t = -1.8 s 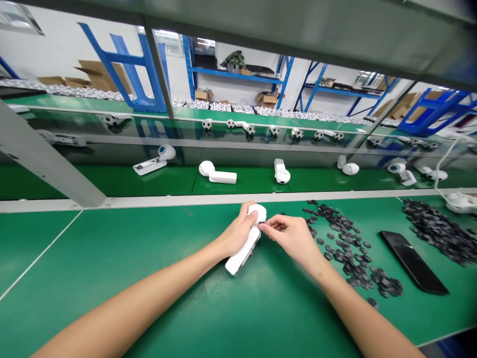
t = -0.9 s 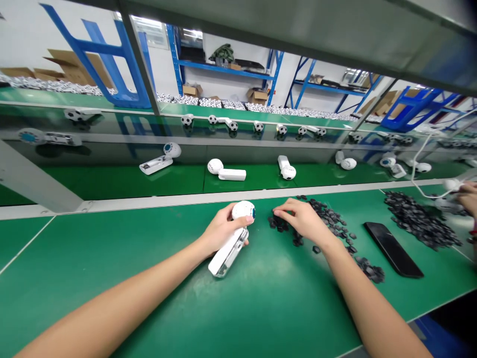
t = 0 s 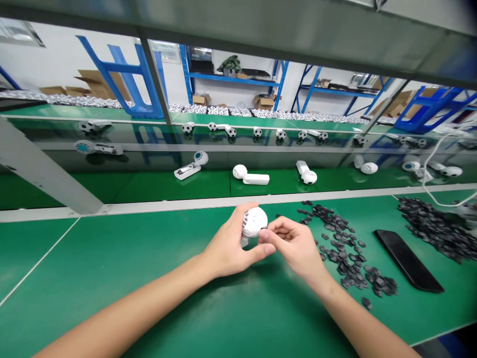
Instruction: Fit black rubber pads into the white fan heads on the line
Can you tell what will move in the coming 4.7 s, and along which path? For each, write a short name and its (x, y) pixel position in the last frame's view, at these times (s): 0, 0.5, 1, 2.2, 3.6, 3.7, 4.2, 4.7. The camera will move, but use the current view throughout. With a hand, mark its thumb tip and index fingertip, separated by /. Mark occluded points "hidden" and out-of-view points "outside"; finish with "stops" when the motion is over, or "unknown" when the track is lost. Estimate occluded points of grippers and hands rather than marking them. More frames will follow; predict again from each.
white handheld fan: (253, 224) (255, 220) (223, 225) (193, 235) (201, 234) (201, 235) (201, 236) (195, 233)
black rubber pad: (263, 230) (246, 233) (228, 236) hidden hidden hidden hidden hidden
left hand: (272, 247)/(259, 208) (270, 230)/(263, 215) (237, 238)/(229, 208) (207, 254)/(195, 228) (215, 277)/(210, 227) (219, 277)/(211, 228) (220, 270)/(213, 231) (206, 252)/(207, 230)
right hand: (262, 233)/(267, 238) (285, 213)/(278, 227) (256, 236)/(264, 212) (242, 222)/(240, 227) (207, 260)/(218, 260) (206, 260)/(217, 262) (209, 261)/(213, 232) (250, 228)/(247, 229)

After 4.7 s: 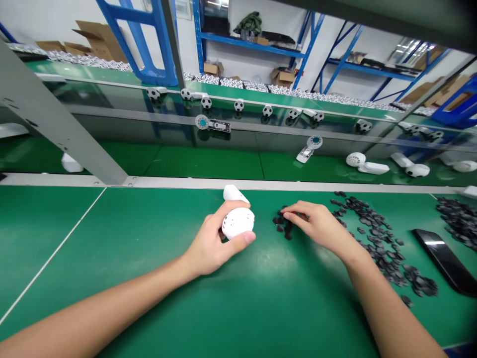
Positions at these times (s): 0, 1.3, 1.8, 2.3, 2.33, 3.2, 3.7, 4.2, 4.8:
white handheld fan: (237, 214) (244, 208) (240, 208) (234, 211) (233, 211) (240, 214) (248, 215) (244, 216) (287, 172)
left hand: (253, 235)/(249, 213) (265, 258)/(260, 230) (256, 240)/(256, 228) (250, 233)/(249, 228) (250, 233)/(249, 228) (252, 248)/(253, 229) (252, 249)/(254, 231) (255, 242)/(253, 235) (252, 229)/(248, 204)
right hand: (287, 213)/(281, 214) (249, 244)/(261, 249) (276, 216)/(266, 225) (275, 221)/(274, 222) (276, 218)/(275, 221) (250, 243)/(257, 245) (248, 239)/(259, 247) (278, 221)/(267, 205) (288, 163)/(295, 159)

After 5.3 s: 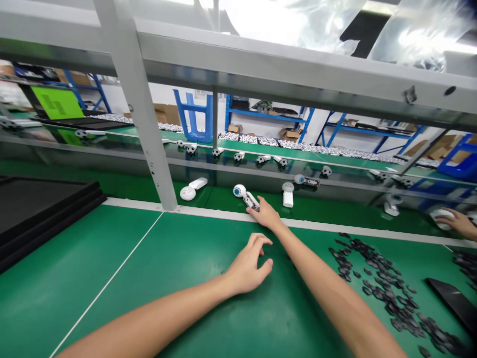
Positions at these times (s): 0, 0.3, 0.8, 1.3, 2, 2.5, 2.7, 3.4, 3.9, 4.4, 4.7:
white handheld fan: (247, 197) (249, 201) (250, 246) (255, 247) (254, 253) (254, 255) (254, 256) (256, 263) (260, 265) stops
left hand: (272, 262)/(275, 247) (250, 226)/(251, 224) (247, 219)/(257, 228) (253, 224)/(257, 230) (256, 228)/(256, 231) (255, 230)/(257, 231) (257, 231)/(257, 230) (265, 238)/(262, 233) (268, 238)/(264, 232) (266, 235)/(266, 231) (280, 259)/(267, 235)
right hand: (251, 208)/(257, 199) (255, 205)/(253, 213) (270, 259)/(265, 252) (298, 246)/(296, 241) (308, 252)/(306, 248) (304, 244)/(305, 248) (302, 240)/(300, 245) (288, 238)/(287, 242) (274, 252)/(271, 255) (271, 255)/(272, 261) (270, 254)/(271, 259)

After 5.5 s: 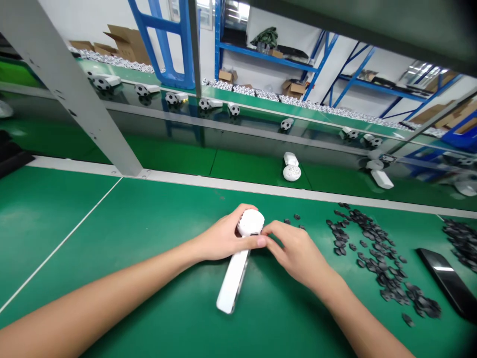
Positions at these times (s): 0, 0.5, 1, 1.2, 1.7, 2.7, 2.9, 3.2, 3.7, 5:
white handheld fan: (239, 260) (233, 260) (235, 237) (255, 225) (259, 233) (263, 233) (268, 236) (268, 237) (253, 225) (251, 220)
black rubber pad: hidden hidden (289, 211) (278, 246) (274, 246) (271, 248) (269, 247) (266, 245) (261, 243) hidden
left hand: (266, 243)/(259, 215) (261, 235)/(257, 220) (247, 203)/(249, 198) (260, 231)/(260, 200) (273, 262)/(269, 209) (285, 269)/(276, 214) (291, 274)/(286, 219) (292, 273)/(286, 220) (271, 244)/(261, 207) (273, 260)/(260, 216)
right hand: (267, 233)/(265, 239) (297, 216)/(300, 220) (292, 213)/(290, 216) (280, 245)/(280, 245) (273, 250)/(276, 258) (265, 249)/(276, 236) (269, 250)/(275, 212) (271, 251)/(276, 217) (292, 220)/(289, 219) (255, 250)/(269, 240)

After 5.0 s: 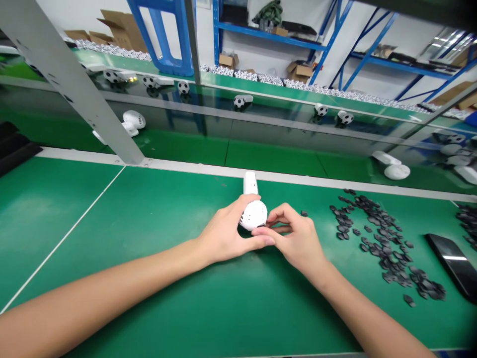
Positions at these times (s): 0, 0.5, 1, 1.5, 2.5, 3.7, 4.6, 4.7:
white handheld fan: (252, 204) (249, 203) (247, 202) (251, 191) (254, 196) (274, 201) (272, 205) (275, 208)
left hand: (273, 241)/(261, 200) (262, 225)/(256, 199) (259, 222)/(254, 200) (257, 229)/(254, 202) (263, 227)/(263, 217) (262, 236)/(266, 205) (271, 238)/(269, 219) (270, 240)/(269, 224)
right hand: (255, 231)/(269, 222) (296, 207)/(290, 204) (307, 210)/(320, 225) (267, 222)/(269, 222) (289, 201)/(281, 212) (262, 229)/(263, 229) (275, 216)/(272, 230) (276, 216)/(271, 228)

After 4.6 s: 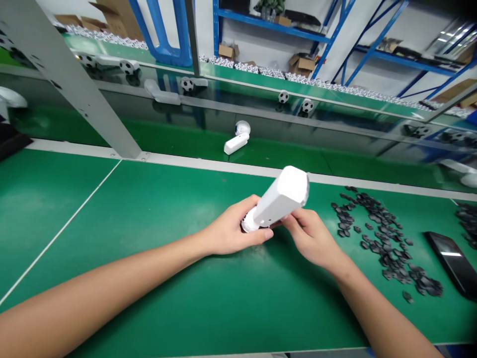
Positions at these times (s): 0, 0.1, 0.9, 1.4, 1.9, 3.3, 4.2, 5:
white handheld fan: (275, 202) (278, 205) (280, 212) (281, 217) (289, 236) (323, 139) stops
white handheld fan: (238, 138) (238, 138) (238, 138) (238, 138) (238, 138) (333, 138) (277, 223) (267, 219)
black rubber pad: hidden hidden (262, 237) (260, 242) (258, 247) hidden hidden hidden
left hand: (273, 236)/(271, 216) (272, 237)/(271, 221) (263, 252)/(274, 223) (278, 264)/(278, 225) (276, 263)/(275, 230) (329, 137)/(320, 131) (285, 203)/(273, 193) (290, 219)/(277, 193)
right hand: (277, 213)/(273, 227) (279, 213)/(273, 225) (262, 244)/(256, 220) (257, 244)/(255, 224) (282, 227)/(271, 218) (339, 173)/(339, 164) (299, 215)/(297, 214) (278, 211)/(287, 218)

